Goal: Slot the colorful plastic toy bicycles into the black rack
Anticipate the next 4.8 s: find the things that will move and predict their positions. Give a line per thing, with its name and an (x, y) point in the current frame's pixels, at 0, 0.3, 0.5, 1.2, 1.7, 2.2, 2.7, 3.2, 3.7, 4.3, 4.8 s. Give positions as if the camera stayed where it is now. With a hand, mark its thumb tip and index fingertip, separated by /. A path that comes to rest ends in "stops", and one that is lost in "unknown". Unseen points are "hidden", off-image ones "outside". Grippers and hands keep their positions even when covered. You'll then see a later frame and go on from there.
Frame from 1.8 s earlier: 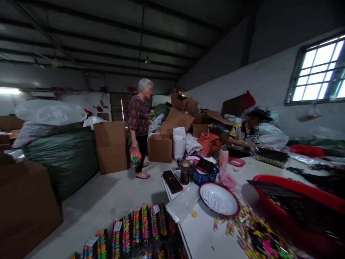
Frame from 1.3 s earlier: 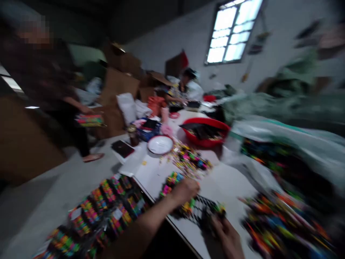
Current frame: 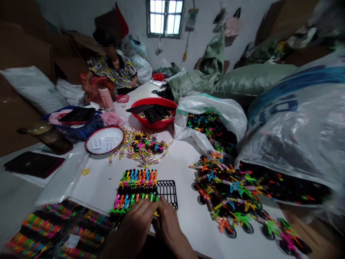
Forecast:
black plastic rack: (147, 197) (147, 197) (147, 199) (150, 206) (150, 203) (148, 209) (150, 207) (148, 200) (149, 209) (145, 214) (143, 206)
green toy bicycle: (156, 201) (157, 205) (156, 205) (157, 215) (159, 212) (159, 212) (159, 212) hidden hidden hidden hidden
orange toy bicycle: hidden hidden hidden hidden (199, 184) (185, 184) (189, 183) (178, 195) (174, 197) (159, 193) (159, 193)
blue toy bicycle: hidden hidden hidden hidden hidden hidden hidden hidden hidden (183, 187) (187, 177)
left hand: (151, 209)/(160, 202) (151, 217)/(158, 213) (153, 220)/(159, 217) (151, 218)/(160, 201) (156, 219)/(163, 218) (152, 226)/(161, 223) (155, 218)/(161, 213) (161, 189)/(166, 185) (163, 194)/(165, 194) (158, 199)/(160, 199) (156, 189)/(158, 191)
right hand: (157, 208)/(153, 209) (155, 211)/(153, 209) (154, 214)/(155, 214) (160, 213)/(155, 208) (186, 181)/(180, 178) (183, 186)/(177, 185) (182, 179)/(182, 176) (164, 190)/(162, 188) (166, 194)/(163, 192) (177, 187)/(173, 187) (177, 179)/(178, 180)

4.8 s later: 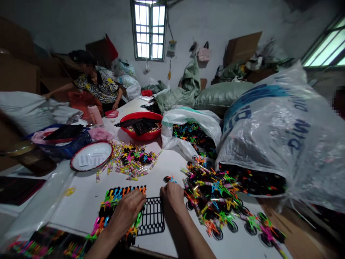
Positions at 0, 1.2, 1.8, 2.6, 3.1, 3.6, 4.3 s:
black plastic rack: (132, 217) (130, 215) (128, 212) (130, 217) (124, 214) (122, 220) (124, 220)
blue toy bicycle: (170, 180) (151, 222) (140, 214) (134, 224) stops
yellow toy bicycle: hidden hidden hidden (173, 185) (176, 190) (176, 190) (160, 187)
left hand: (145, 198)/(147, 200) (138, 227)/(143, 219) (140, 229)/(146, 222) (145, 200)/(147, 198) (138, 201)/(140, 199) stops
right hand: (166, 186)/(168, 188) (150, 222)/(149, 222) (145, 226)/(141, 223) (178, 189)/(175, 185) (174, 175)/(172, 177) (176, 174)/(175, 178) (165, 192)/(164, 185)

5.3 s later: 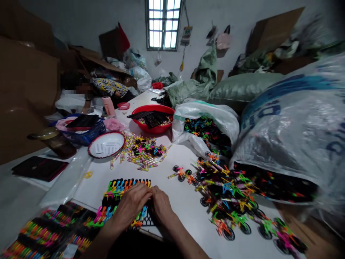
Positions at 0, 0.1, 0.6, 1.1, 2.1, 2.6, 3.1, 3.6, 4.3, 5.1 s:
black plastic rack: (132, 207) (133, 207) (137, 207) (138, 200) (138, 200) (137, 203) (137, 199) (137, 200) (138, 199) (130, 203)
orange and pink toy bicycle: (180, 173) (180, 173) (176, 182) (167, 189) (153, 205) (153, 205) (153, 205) (153, 205) (153, 205) hidden
orange and green toy bicycle: (190, 178) (190, 178) (190, 178) (190, 178) (192, 176) (168, 182) (161, 182) (154, 180) stops
pink toy bicycle: hidden hidden hidden hidden hidden hidden hidden hidden (174, 172) (159, 205)
left hand: (150, 192)/(153, 194) (151, 194)/(153, 196) (152, 191)/(153, 194) (149, 201)/(153, 199) (148, 216)/(155, 215) (148, 212)/(152, 208) (157, 188)/(161, 183) (156, 187)/(159, 188) (156, 188)/(157, 190) (150, 188)/(151, 189)
right hand: (154, 197)/(148, 195) (155, 198)/(150, 196) (173, 192)/(170, 190) (163, 195)/(164, 195) (189, 182)/(184, 181) (171, 184)/(174, 184) (159, 191)/(157, 188) (172, 183)/(169, 177) (185, 196)/(183, 195) (155, 210)/(156, 212)

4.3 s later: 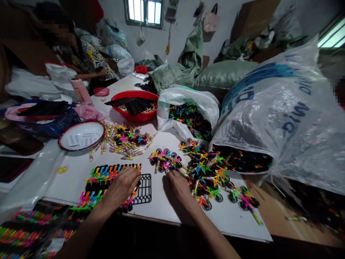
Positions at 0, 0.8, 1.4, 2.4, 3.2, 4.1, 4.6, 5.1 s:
black plastic rack: (120, 189) (111, 194) (111, 197) (111, 195) (113, 191) (109, 195) (109, 193) (108, 192)
pink toy bicycle: (157, 160) (141, 192) (135, 200) (131, 195) (131, 195) (131, 195) hidden hidden
yellow toy bicycle: (161, 155) (161, 155) (161, 155) (150, 158) (143, 169) (131, 169) stops
yellow-orange toy bicycle: hidden (155, 156) (155, 156) (155, 156) (155, 156) (151, 158) (145, 172) (136, 193)
left hand: (139, 177)/(141, 178) (132, 177)/(134, 178) (131, 185)/(136, 180) (132, 178)/(133, 177) (134, 179)/(139, 175) (134, 181)/(138, 181) (138, 149)/(139, 154) (136, 200)/(139, 189)
right hand: (168, 180)/(166, 179) (138, 197)/(140, 198) (138, 204)/(133, 203) (156, 160)/(156, 160) (140, 181)/(138, 181) (156, 168)/(155, 167) (140, 136)/(135, 140) (136, 192)/(135, 187)

